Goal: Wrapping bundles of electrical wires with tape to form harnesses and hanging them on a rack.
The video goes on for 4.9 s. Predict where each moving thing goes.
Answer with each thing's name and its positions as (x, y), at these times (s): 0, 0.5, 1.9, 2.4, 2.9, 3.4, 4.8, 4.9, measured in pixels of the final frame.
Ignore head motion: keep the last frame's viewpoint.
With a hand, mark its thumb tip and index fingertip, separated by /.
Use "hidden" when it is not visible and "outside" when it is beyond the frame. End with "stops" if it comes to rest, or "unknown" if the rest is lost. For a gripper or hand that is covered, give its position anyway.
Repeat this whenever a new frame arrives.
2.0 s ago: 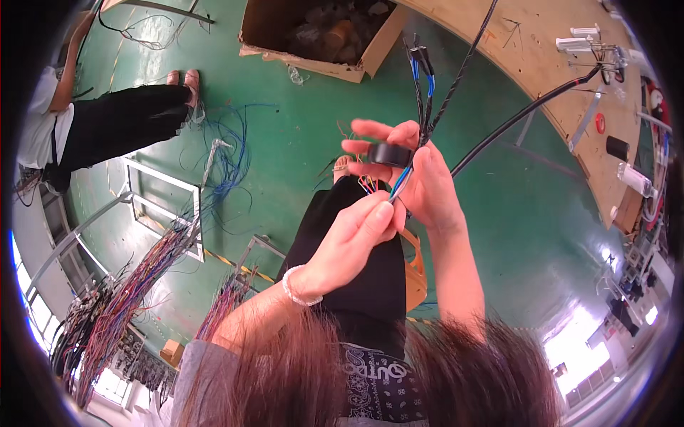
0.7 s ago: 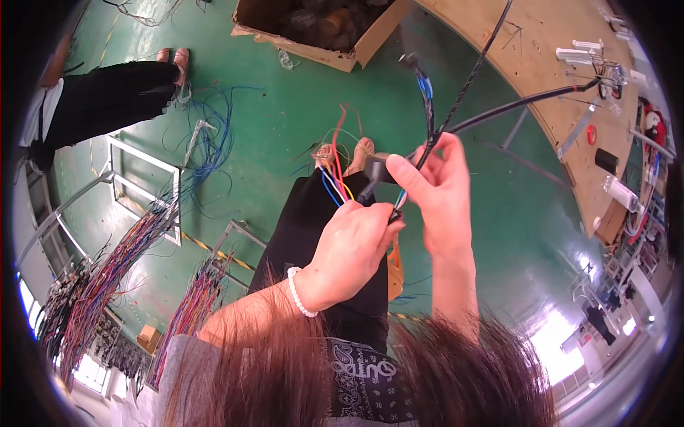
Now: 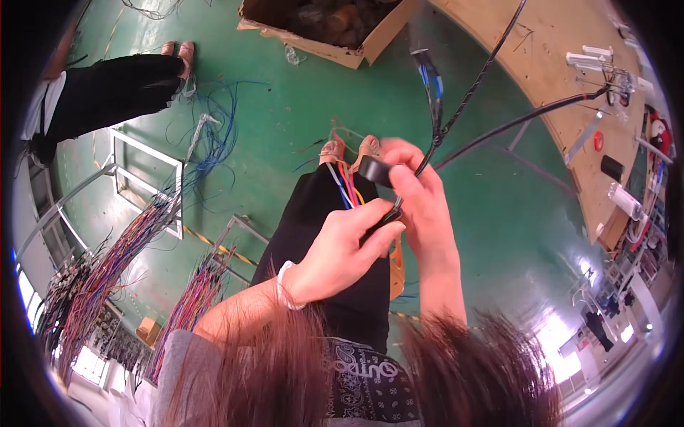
black tape roll: (375, 171) (378, 175) (419, 223) (377, 183) (388, 186) (405, 230) (347, 195) (348, 195)
black wire harness with colored leads: (395, 208) (395, 215) (389, 218) (394, 207) (391, 206) (397, 211) (376, 216) (381, 213)
left hand: (392, 226)/(394, 222) (388, 231)/(390, 210) (383, 235)/(385, 213) (375, 220)/(381, 201) (384, 216)/(378, 170) (393, 225)/(399, 193) (367, 207)/(356, 257) (374, 210)/(360, 258)
right hand: (403, 164)/(398, 157) (399, 180)/(414, 161) (434, 219)/(415, 213) (417, 202)/(413, 174) (380, 228)/(393, 195) (405, 239)/(421, 220) (383, 207)/(379, 168) (375, 211)/(365, 177)

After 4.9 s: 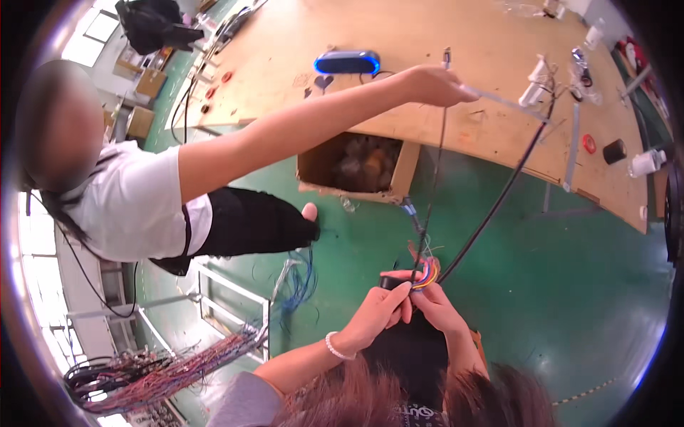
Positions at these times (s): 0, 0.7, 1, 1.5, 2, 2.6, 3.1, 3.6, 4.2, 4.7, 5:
black tape roll: (391, 282) (407, 304) (409, 307) (446, 262) (422, 267) (424, 266) (420, 306) (423, 270) (441, 267) (448, 255) (432, 272)
black wire harness with colored leads: (411, 285) (405, 278) (407, 283) (428, 285) (425, 284) (424, 283) (415, 284) (415, 281) (430, 282) stops
left hand: (406, 283)/(405, 320) (399, 284)/(400, 295) (402, 291)/(397, 294) (426, 300)/(415, 299) (425, 294)/(417, 300) (422, 283)/(416, 310) (408, 296)/(402, 292) (414, 295)/(403, 294) (422, 300)/(417, 295) (431, 298)/(420, 299) (429, 299)/(418, 300)
right hand: (411, 288)/(399, 268) (408, 325)/(417, 309) (416, 318)/(420, 313) (440, 272)/(450, 271) (435, 257)/(444, 268) (421, 291)/(432, 262) (413, 327)/(411, 309) (430, 283)/(429, 273) (422, 285)/(438, 276) (441, 262)/(449, 267) (438, 263)/(447, 264)

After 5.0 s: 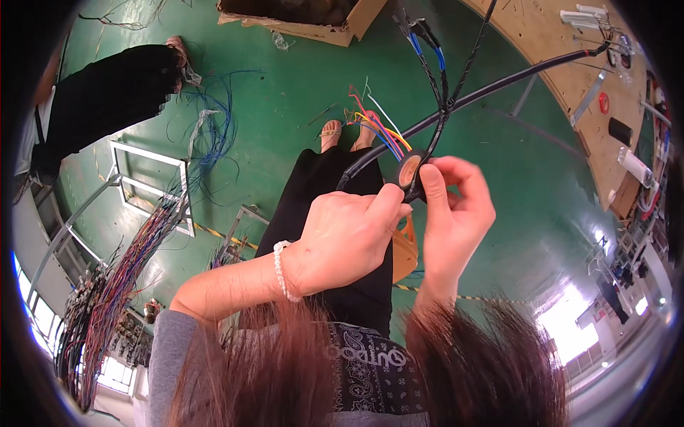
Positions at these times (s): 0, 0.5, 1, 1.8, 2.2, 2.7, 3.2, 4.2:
black tape roll: (413, 174) (399, 201) (397, 233) (425, 167) hidden hidden hidden outside
black wire harness with colored leads: (408, 194) (410, 195) (394, 190) (403, 197) (385, 189) (369, 163) (414, 190) (450, 129)
left hand: (398, 212)/(384, 213) (400, 208)/(403, 178) (388, 196)/(387, 187) (395, 197)/(389, 226) (380, 195)/(368, 211) (365, 184)/(352, 185) (397, 193)/(407, 201) (305, 175)/(323, 180)
right hand: (427, 164)/(436, 166) (456, 187)/(439, 179) (392, 266)/(400, 227) (427, 210)/(446, 127) (396, 201)/(391, 174) (417, 233)/(411, 239) outside (596, 27)/(587, 28)

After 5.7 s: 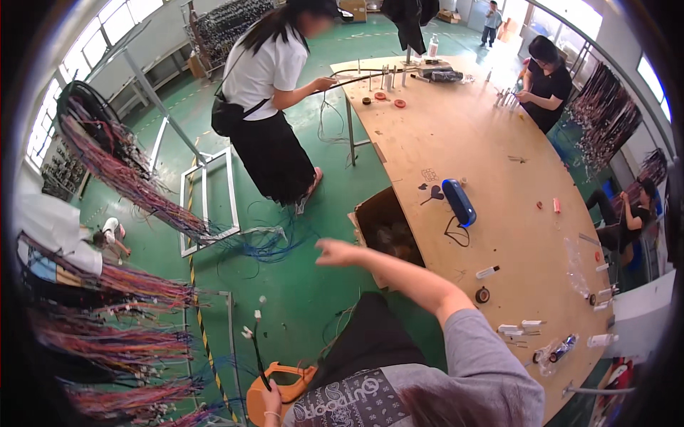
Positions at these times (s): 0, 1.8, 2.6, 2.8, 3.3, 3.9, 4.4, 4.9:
black wire harness with colored leads: (263, 374) (248, 262) outside outside (243, 424) (144, 381) hidden hidden
left hand: (271, 383)/(280, 395) (255, 252)/(261, 266) outside outside outside outside (114, 414)/(105, 405) unknown
right hand: (314, 261)/(313, 242) (357, 107)/(359, 109) (308, 392)/(311, 388) (283, 395)/(297, 390) (214, 382)/(221, 381) (124, 295)/(126, 296) unknown

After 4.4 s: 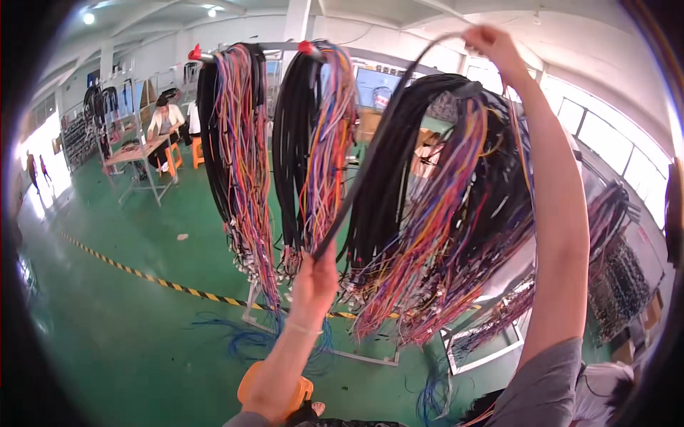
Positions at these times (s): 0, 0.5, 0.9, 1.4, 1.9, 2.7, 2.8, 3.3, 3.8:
black wire harness with colored leads: (383, 123) (285, 78) (285, 78) (285, 78) hidden hidden hidden hidden hidden
black wire harness with colored leads: hidden hidden (267, 138) (242, 44) (271, 388) hidden hidden hidden hidden
left hand: (302, 258)/(318, 248) (257, 175)/(260, 177) (267, 151)/(260, 147) (239, 67)/(227, 51) (259, 389)/(258, 401) unknown
right hand: (463, 35)/(464, 38) (483, 50)/(467, 28) (329, 95)/(326, 82) outside outside unknown

